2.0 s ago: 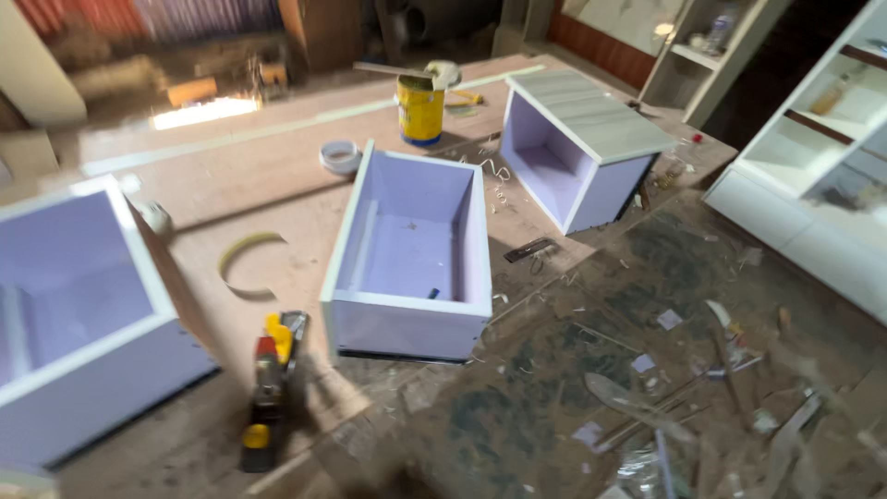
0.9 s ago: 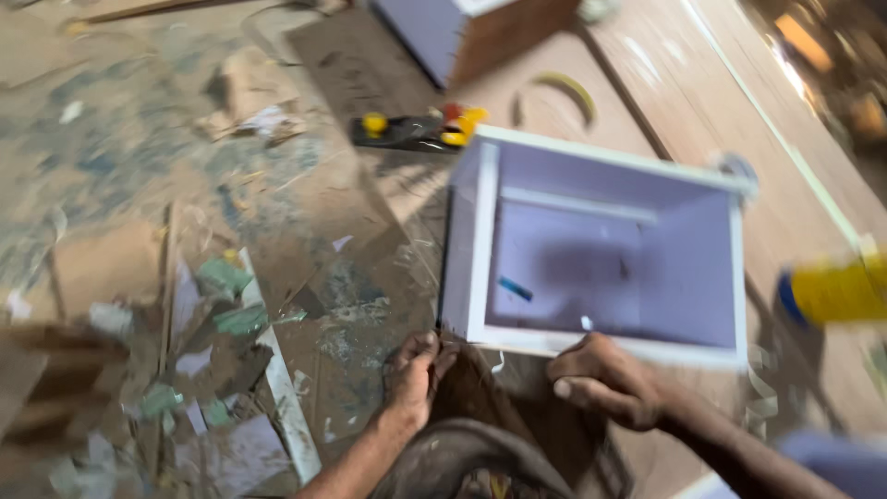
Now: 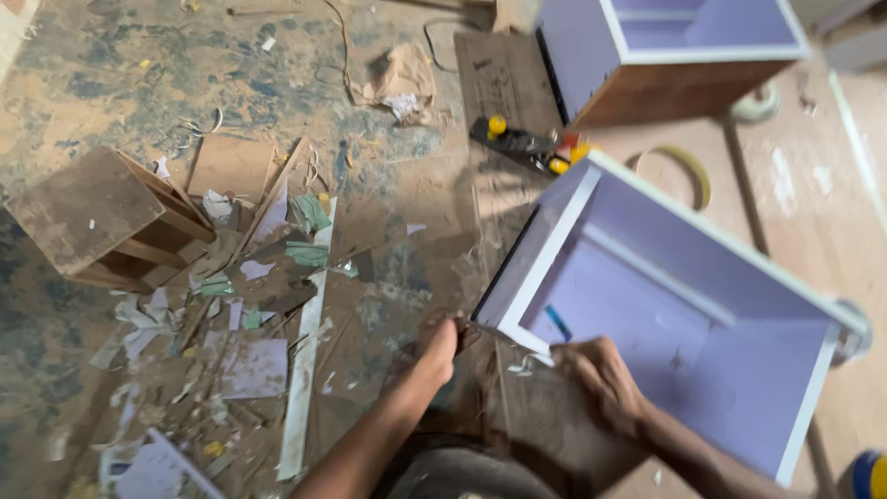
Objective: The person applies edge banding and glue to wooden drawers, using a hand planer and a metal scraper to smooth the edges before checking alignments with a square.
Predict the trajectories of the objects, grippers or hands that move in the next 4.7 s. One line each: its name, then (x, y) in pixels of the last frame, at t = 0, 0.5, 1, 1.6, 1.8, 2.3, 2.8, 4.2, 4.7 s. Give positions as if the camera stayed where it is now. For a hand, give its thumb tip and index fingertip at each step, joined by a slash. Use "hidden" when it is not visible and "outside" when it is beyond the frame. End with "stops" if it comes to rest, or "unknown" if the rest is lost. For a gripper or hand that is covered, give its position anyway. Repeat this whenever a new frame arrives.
long flat metal scraper blade: (506, 341) (503, 343) (514, 331) (532, 356) (522, 368) (551, 370) (542, 380) hidden hidden
left hand: (453, 312)/(455, 314) (451, 318)/(457, 319) (454, 314)/(461, 319) (465, 340)/(467, 333) (466, 347)/(468, 343) (468, 350)/(480, 347) (477, 354)/(482, 352) (494, 399)/(501, 393) (507, 397)/(512, 400)
right hand: (561, 347)/(545, 349) (581, 365)/(561, 355) (569, 371)/(550, 374) (589, 387)/(582, 403) (596, 406)/(593, 423) (611, 417)/(605, 419) (633, 431)/(618, 436) outside (688, 498)/(678, 489)

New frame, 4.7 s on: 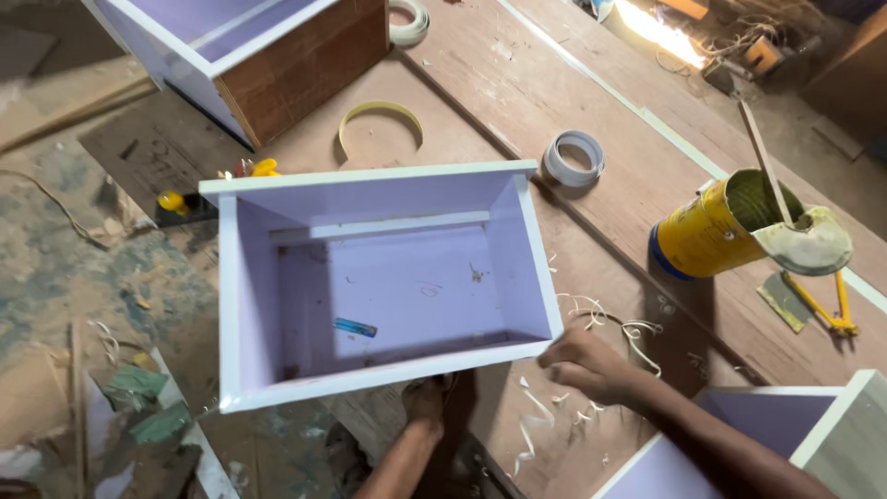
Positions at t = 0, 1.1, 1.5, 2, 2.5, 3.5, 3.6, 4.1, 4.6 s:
long flat metal scraper blade: hidden (548, 422) (537, 428) (480, 385) (428, 348) (414, 370) (426, 386) (437, 450) (445, 405)
left hand: (418, 400)/(427, 399) (287, 350)/(434, 259) (365, 269)/(532, 283) (128, 162)/(362, 181) outside/(114, 101) (355, 370)/(369, 362) (354, 378)/(369, 371) (357, 379)/(365, 383) (372, 376)/(372, 376)
right hand: (551, 392)/(550, 387) (602, 456)/(622, 458) (586, 481)/(606, 473) (541, 451)/(551, 439) (449, 391)/(485, 402) (442, 414)/(466, 419) (450, 439)/(458, 433) outside (458, 453)/(478, 446)

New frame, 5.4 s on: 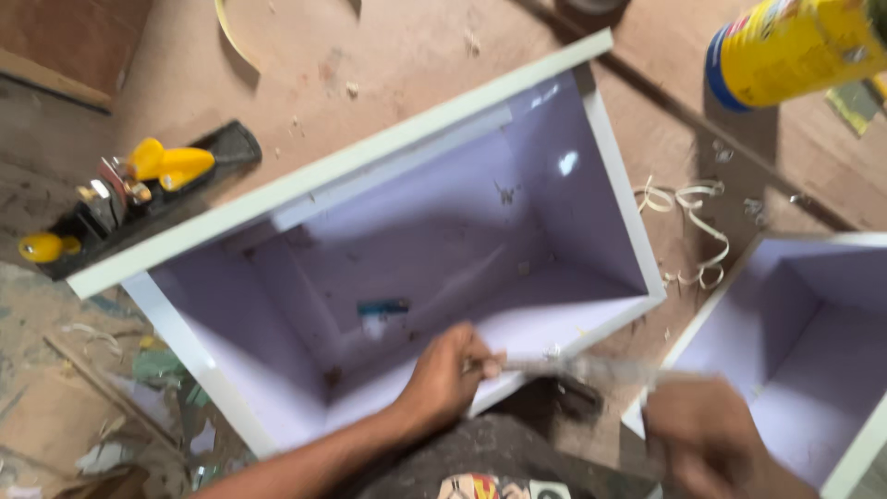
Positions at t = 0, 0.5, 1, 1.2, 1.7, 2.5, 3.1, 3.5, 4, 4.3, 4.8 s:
long flat metal scraper blade: (582, 369) (584, 331) (617, 320) (613, 328) (617, 306) (421, 421) (443, 419) (433, 412) (421, 401) (400, 414) (373, 422)
left hand: (488, 361)/(491, 352) (512, 342)/(515, 332) (526, 327)/(531, 318) (531, 325)/(533, 318) (530, 277)/(546, 276) (404, 437)/(422, 409) (422, 497)/outside (417, 498)/outside (395, 482)/(398, 481) outside outside
right hand: (658, 451)/(662, 444) (663, 405)/(680, 396) (667, 354)/(670, 375) (687, 390)/(713, 383) (696, 367)/(731, 370) (522, 334)/(500, 312) (498, 360)/(475, 358) (490, 359)/(470, 356) (470, 346)/(454, 345) (461, 345)/(437, 346) (440, 359)/(419, 360)

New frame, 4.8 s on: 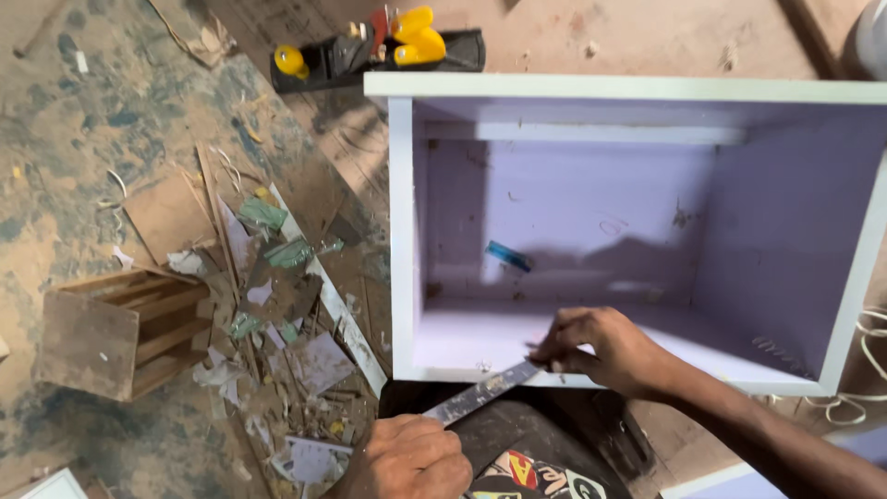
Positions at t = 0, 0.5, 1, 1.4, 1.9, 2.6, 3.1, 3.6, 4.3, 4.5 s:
long flat metal scraper blade: (481, 394) (476, 392) (457, 374) (465, 385) (504, 372) (480, 419) (467, 304) (439, 293) (428, 295) (447, 291)
left hand: (460, 483)/(434, 477) (447, 469)/(445, 457) (465, 470)/(426, 459) (485, 464)/(434, 457) outside/(515, 427) (401, 322)/(433, 319) (483, 174)/(539, 196) (478, 197)/(471, 185) (455, 194)/(456, 187) (461, 195)/(456, 190)
right hand: (554, 370)/(534, 361) (534, 367)/(508, 355) (515, 353)/(500, 350) (505, 358)/(491, 351) (444, 483)/(517, 419) outside (434, 400)/(413, 446) (356, 374)/(368, 392) (351, 363)/(349, 367) (403, 371)/(390, 409)

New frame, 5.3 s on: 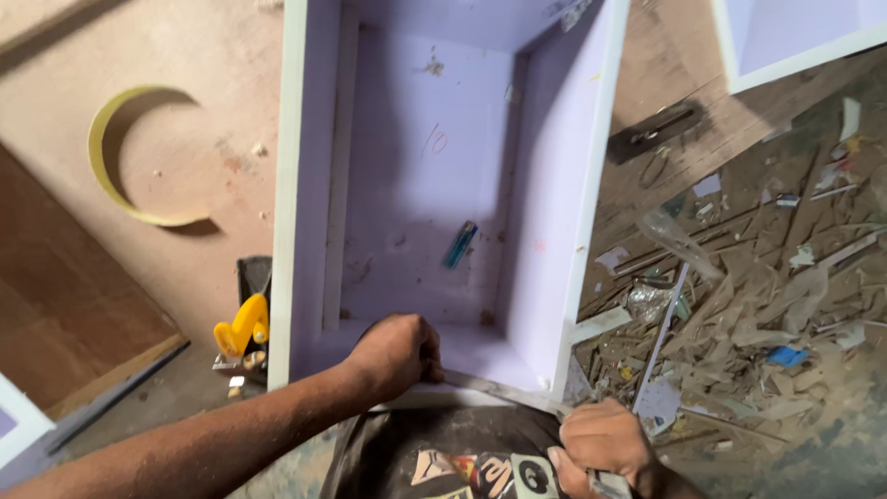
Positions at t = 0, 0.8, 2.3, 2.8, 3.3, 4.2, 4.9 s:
long flat metal scraper blade: (506, 392) (591, 322) (407, 434) (405, 422) (367, 424) (345, 413) (339, 463)
left hand: (427, 366)/(428, 373) (457, 302)/(412, 219) (402, 492)/outside (382, 465)/(364, 467) (346, 494)/(324, 491) (337, 461)/(314, 462) outside
right hand: (559, 452)/(594, 461) (740, 423)/(738, 425) (469, 396)/(459, 397) (454, 393)/(444, 394) (424, 393)/(417, 393) (402, 382)/(397, 386) (374, 386)/(354, 381)

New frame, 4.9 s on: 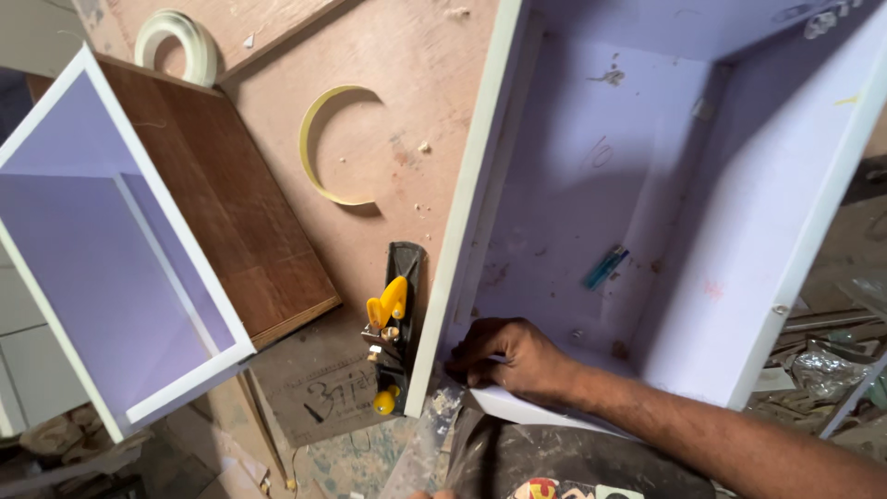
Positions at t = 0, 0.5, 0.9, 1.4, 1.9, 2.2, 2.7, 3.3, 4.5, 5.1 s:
long flat metal scraper blade: (427, 441) (434, 378) (470, 403) (487, 374) outside (519, 489) (474, 439) (512, 429) (507, 427) (508, 388)
left hand: (470, 493)/(456, 496) (491, 436)/(472, 436) outside/(508, 487) outside (457, 495)/(467, 475) (456, 405)/(444, 384) (440, 357)/(430, 361) (444, 360)/(440, 354) (432, 341)/(423, 335) (451, 308)/(439, 295)
right hand: (468, 377)/(450, 367) (467, 350)/(449, 342) (535, 341)/(528, 322) outside/(572, 454) outside outside outside outside outside outside

